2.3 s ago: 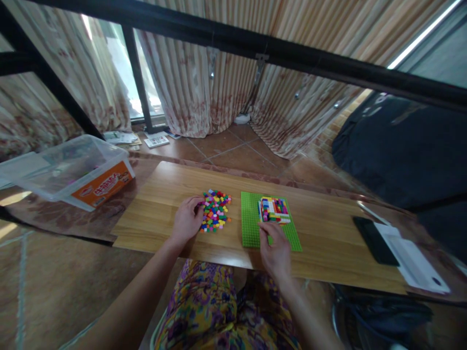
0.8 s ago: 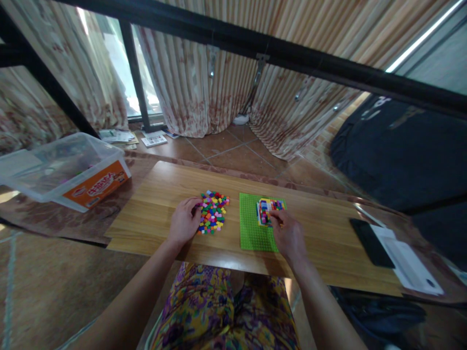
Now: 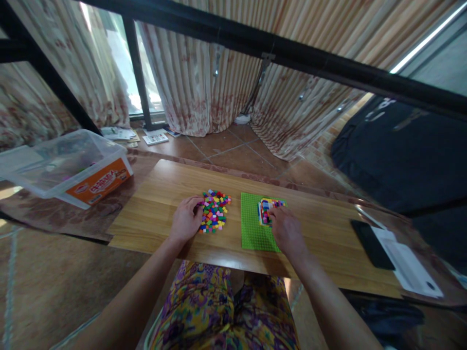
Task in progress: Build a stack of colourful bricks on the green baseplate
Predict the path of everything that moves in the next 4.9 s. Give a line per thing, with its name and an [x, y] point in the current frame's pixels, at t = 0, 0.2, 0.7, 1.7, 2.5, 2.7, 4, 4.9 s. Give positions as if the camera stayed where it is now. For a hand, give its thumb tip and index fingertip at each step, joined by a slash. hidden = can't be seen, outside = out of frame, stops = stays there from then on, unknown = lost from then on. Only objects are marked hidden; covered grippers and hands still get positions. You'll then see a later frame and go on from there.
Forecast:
small orange brick: hidden hidden hidden hidden [224, 220] [225, 222] [268, 218] [270, 220]
right hand: [273, 215]/[266, 218] [274, 217]/[266, 219] [273, 216]/[268, 215] [277, 222]/[265, 219] [226, 223]/[219, 221] [227, 224]/[221, 224] [271, 217]/[269, 217] [271, 221]/[265, 220]

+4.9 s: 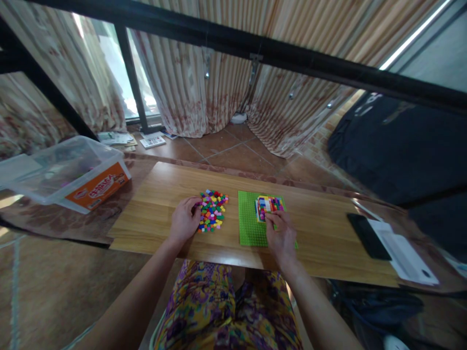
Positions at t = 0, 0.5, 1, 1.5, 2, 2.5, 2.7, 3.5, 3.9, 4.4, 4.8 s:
small green brick: hidden hidden hidden [224, 219] [230, 226] [230, 225] [230, 224] [263, 215] stops
right hand: [268, 217]/[263, 217] [263, 231]/[258, 228] [232, 223]/[227, 219] [228, 220]/[224, 222] [233, 226]/[229, 229] [232, 226]/[228, 229] [232, 226]/[228, 229] [265, 217]/[260, 216] [264, 214]/[260, 215] [266, 214]/[264, 215] [266, 218]/[262, 214]

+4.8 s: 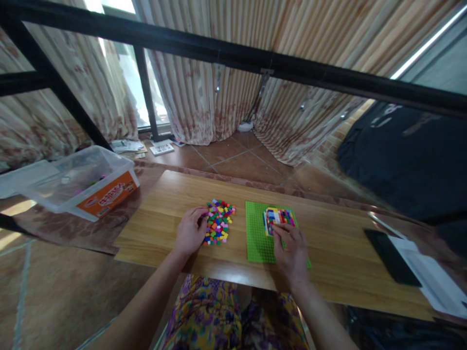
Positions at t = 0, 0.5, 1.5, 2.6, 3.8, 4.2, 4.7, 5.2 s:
small coloured brick: hidden hidden [227, 240] [276, 242] [281, 228] [282, 223] [280, 221] hidden
right hand: [276, 233]/[271, 228] [275, 235]/[270, 228] [228, 240]/[226, 242] [278, 242]/[276, 241] [282, 231]/[281, 228] [282, 225]/[284, 221] [278, 226]/[282, 221] [257, 240]/[252, 234]

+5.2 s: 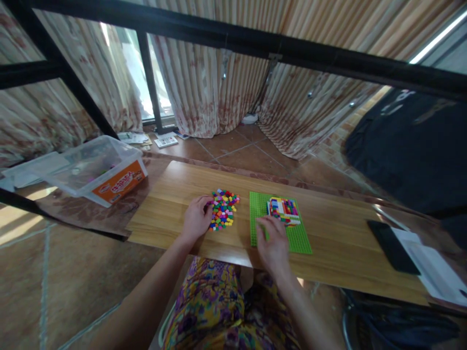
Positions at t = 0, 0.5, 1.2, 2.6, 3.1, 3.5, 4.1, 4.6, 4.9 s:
green baseplate with brick structure: [279, 222] [279, 222] [279, 222] [279, 222] [277, 223] [280, 227] [283, 225] [270, 218] [268, 220]
small toy brick: hidden [230, 225] [269, 227] [276, 215] hidden hidden hidden hidden hidden
right hand: [260, 226]/[255, 221] [232, 226]/[229, 230] [272, 229]/[265, 227] [279, 218]/[275, 217] [281, 222]/[279, 197] [280, 223]/[289, 203] [279, 218]/[307, 217] [263, 211]/[291, 207] [264, 213]/[288, 206]

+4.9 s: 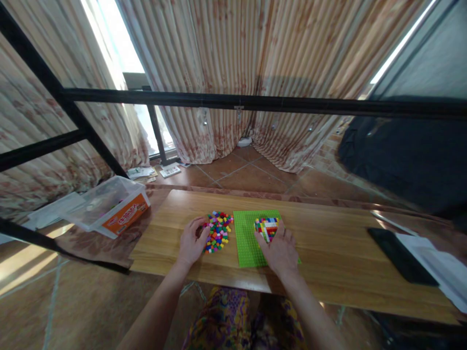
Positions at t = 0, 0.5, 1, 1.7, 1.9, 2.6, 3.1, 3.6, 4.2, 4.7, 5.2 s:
small purple brick: hidden hidden hidden hidden hidden hidden [220, 225] [230, 223] [235, 240] [224, 275] hidden
small dark green brick: hidden hidden hidden hidden hidden hidden hidden hidden hidden [229, 261] [230, 278]
left hand: [208, 228]/[208, 223] [224, 252]/[212, 223] [226, 247]/[215, 221] [204, 233]/[204, 222] [203, 232]/[203, 222] [198, 229]/[202, 223] [200, 230]/[203, 224] [199, 229]/[201, 223] [214, 239]/[210, 232] [227, 257]/[229, 258] [229, 279]/[231, 285]
right hand: [258, 232]/[281, 222] [259, 237]/[279, 221] [268, 233]/[294, 227] [257, 245]/[260, 233] [237, 246]/[235, 242] [229, 241]/[227, 238] [220, 224]/[218, 225] [234, 221]/[231, 222] [238, 235]/[234, 234] [233, 265]/[223, 259] [231, 286]/[223, 271]

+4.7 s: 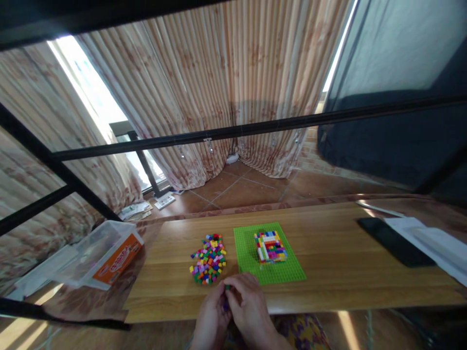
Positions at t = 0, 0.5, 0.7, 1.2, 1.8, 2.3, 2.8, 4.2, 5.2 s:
small dark green brick: [227, 288] [230, 307] [227, 313] [231, 311] [263, 235] [258, 235] [257, 235] hidden hidden
left hand: [226, 283]/[228, 284] [229, 308]/[233, 314] [227, 312]/[230, 333] [229, 310]/[234, 323] [245, 277]/[247, 276] [272, 261]/[257, 232] [271, 261]/[258, 234] [243, 256]/[242, 241] [215, 241]/[229, 236]
right hand: [232, 291]/[221, 286] [231, 316]/[222, 301] [228, 315]/[220, 315] [230, 312]/[230, 310] [264, 234]/[262, 233] [258, 235]/[256, 234] [257, 234]/[255, 235] [262, 232]/[259, 234] [234, 250]/[232, 251]

